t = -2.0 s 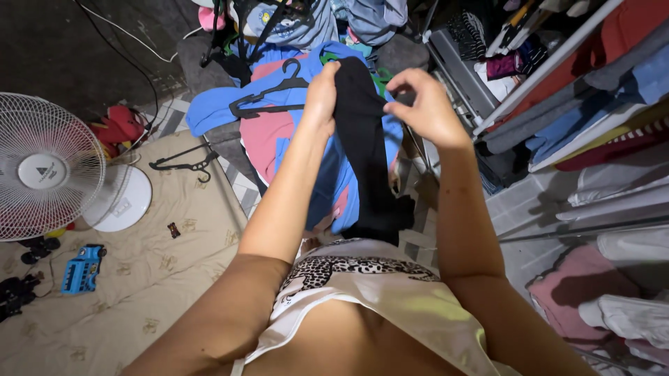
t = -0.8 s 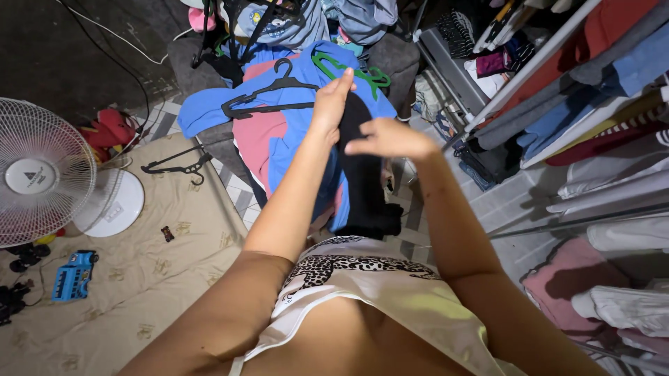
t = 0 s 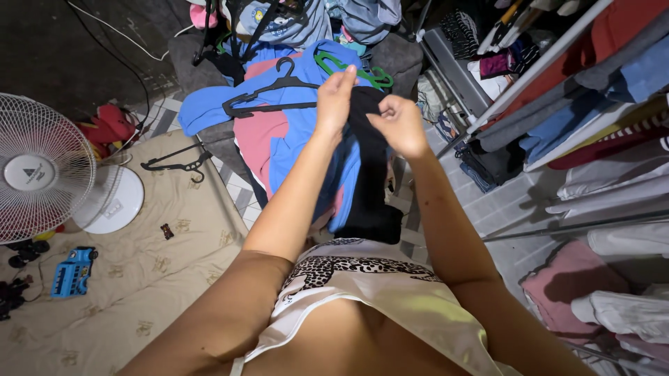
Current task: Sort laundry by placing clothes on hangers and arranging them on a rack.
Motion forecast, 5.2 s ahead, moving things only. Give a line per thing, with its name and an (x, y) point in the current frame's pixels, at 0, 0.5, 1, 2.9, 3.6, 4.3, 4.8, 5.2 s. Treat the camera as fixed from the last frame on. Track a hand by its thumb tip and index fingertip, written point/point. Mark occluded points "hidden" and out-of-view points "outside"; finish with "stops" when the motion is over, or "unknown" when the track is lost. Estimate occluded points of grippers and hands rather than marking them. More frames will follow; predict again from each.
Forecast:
black long-sleeved garment: (370, 172) (376, 171) (373, 161) (436, 95) (381, 82) (289, 57) (318, 96) (338, 83)
left hand: (351, 68)/(357, 83) (364, 70)/(368, 80) (345, 74)/(358, 77) unknown
right hand: (369, 117)/(377, 115) (373, 81)/(369, 70) (366, 106)/(375, 98) (486, 64)/(470, 62) (377, 107)/(399, 89) outside (328, 100)/(361, 48) (413, 73)/(400, 70)

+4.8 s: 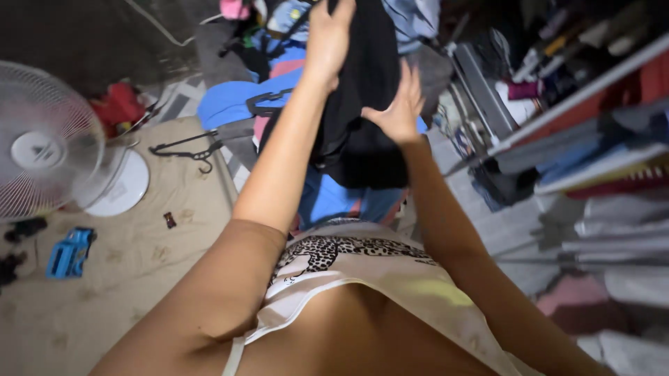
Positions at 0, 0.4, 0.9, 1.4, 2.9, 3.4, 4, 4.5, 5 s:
black long-sleeved garment: (361, 104) (383, 95) (421, 135) (374, 137) (367, 144) (358, 150) (370, 155) (369, 147) (358, 158)
left hand: outside/(352, 4) outside (399, 98)/(393, 79) (349, 44)/(360, 52) (367, 56)/(370, 72) (374, 63)/(370, 76) (379, 58)/(373, 88) (362, 59)/(365, 64) (347, 75)/(342, 89)
right hand: (366, 109)/(409, 62) (462, 96)/(448, 90) (536, 76)/(477, 66) (435, 64)/(433, 62) (402, 69)/(409, 57) (382, 129)/(379, 129) (407, 85)/(412, 76) (414, 78)/(414, 73) (377, 119)/(385, 108)

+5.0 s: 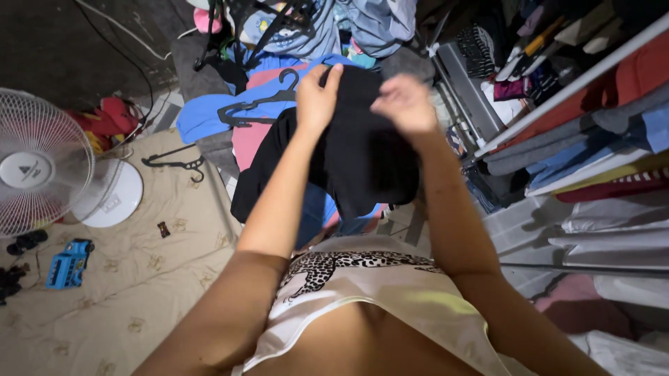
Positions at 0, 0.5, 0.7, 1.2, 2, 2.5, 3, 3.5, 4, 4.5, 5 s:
black long-sleeved garment: (358, 146) (363, 148) (365, 142) (363, 141) (369, 139) (363, 147) (361, 142) (359, 152) (362, 149) (364, 149) (371, 148)
left hand: (342, 64)/(338, 79) (383, 82)/(372, 82) (358, 59)/(351, 82) (363, 54)/(351, 75) (360, 77)/(360, 70) (358, 70)/(357, 67) (357, 87)/(352, 80) (354, 108)/(370, 66) (367, 107)/(360, 84) (366, 102)/(370, 103) (365, 100)/(361, 99)
right hand: (374, 107)/(382, 95) (401, 84)/(405, 64) (423, 90)/(417, 81) (383, 108)/(391, 97) (429, 83)/(433, 73) (380, 135)/(390, 104) (403, 109)/(400, 102) (367, 116)/(373, 94) (384, 77)/(387, 70) (386, 108)/(391, 100) (394, 96)/(394, 92)

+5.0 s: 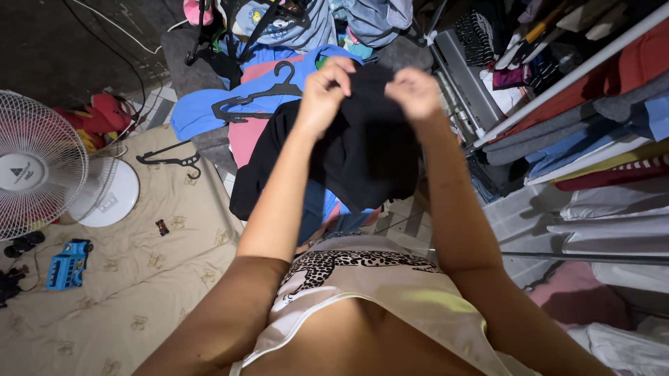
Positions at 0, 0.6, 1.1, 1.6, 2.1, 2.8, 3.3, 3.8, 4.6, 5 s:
black long-sleeved garment: (361, 144) (360, 143) (363, 139) (352, 137) (350, 142) (350, 138) (348, 146) (349, 132) (351, 136) (347, 139)
left hand: (352, 96)/(348, 95) (368, 78)/(361, 77) (331, 56)/(349, 55) (336, 74)/(346, 54) (347, 68)/(339, 55) (336, 57)/(337, 59) (342, 52)/(336, 70) (313, 41)/(309, 61) (330, 53)/(328, 71) (348, 55)/(350, 72)
right hand: (382, 90)/(382, 86) (385, 89)/(394, 76) (394, 79)/(397, 67) (370, 93)/(375, 95) (371, 65)/(370, 60) (369, 94)/(378, 68) (354, 85)/(358, 72) (394, 58)/(391, 57) (367, 86)/(367, 84) (362, 103)/(365, 91)

